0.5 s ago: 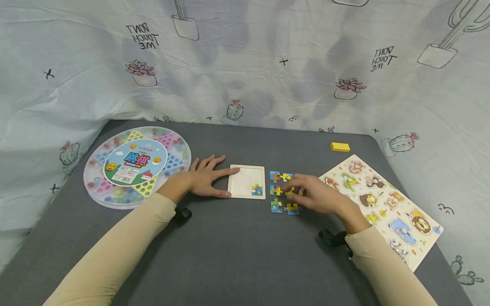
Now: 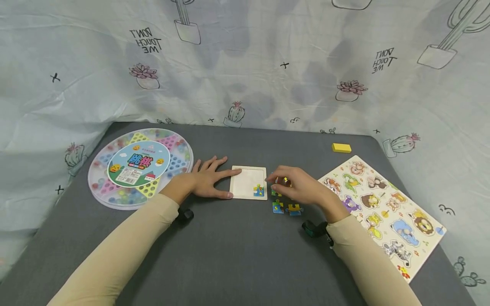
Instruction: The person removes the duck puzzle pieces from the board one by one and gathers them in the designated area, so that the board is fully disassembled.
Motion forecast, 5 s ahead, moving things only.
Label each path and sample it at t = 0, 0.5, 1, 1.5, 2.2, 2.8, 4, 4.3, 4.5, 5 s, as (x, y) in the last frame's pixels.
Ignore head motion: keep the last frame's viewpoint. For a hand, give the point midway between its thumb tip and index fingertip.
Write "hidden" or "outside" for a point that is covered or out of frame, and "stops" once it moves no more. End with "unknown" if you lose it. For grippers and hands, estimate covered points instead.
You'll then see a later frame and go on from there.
blue, green and yellow corner puzzle piece: (259, 191) (259, 191) (259, 191) (259, 192) (258, 191) (259, 191) (265, 189) (271, 190) (276, 191) (289, 196)
right hand: (268, 187) (257, 180) (253, 180) (251, 186) (250, 188) (252, 190) (260, 190) (266, 190) (272, 190) (286, 196)

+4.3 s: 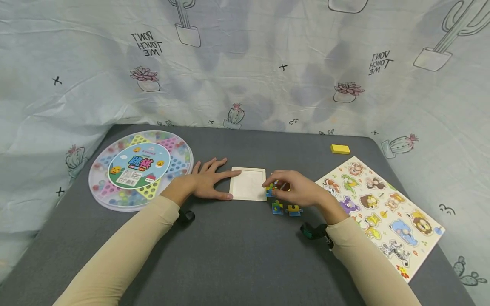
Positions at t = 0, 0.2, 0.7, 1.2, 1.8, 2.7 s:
blue, green and yellow corner puzzle piece: (270, 191) (275, 192) (288, 197) (303, 204) (311, 210) (311, 208)
right hand: (265, 191) (271, 191) (284, 197) (299, 203) (308, 209) (307, 207)

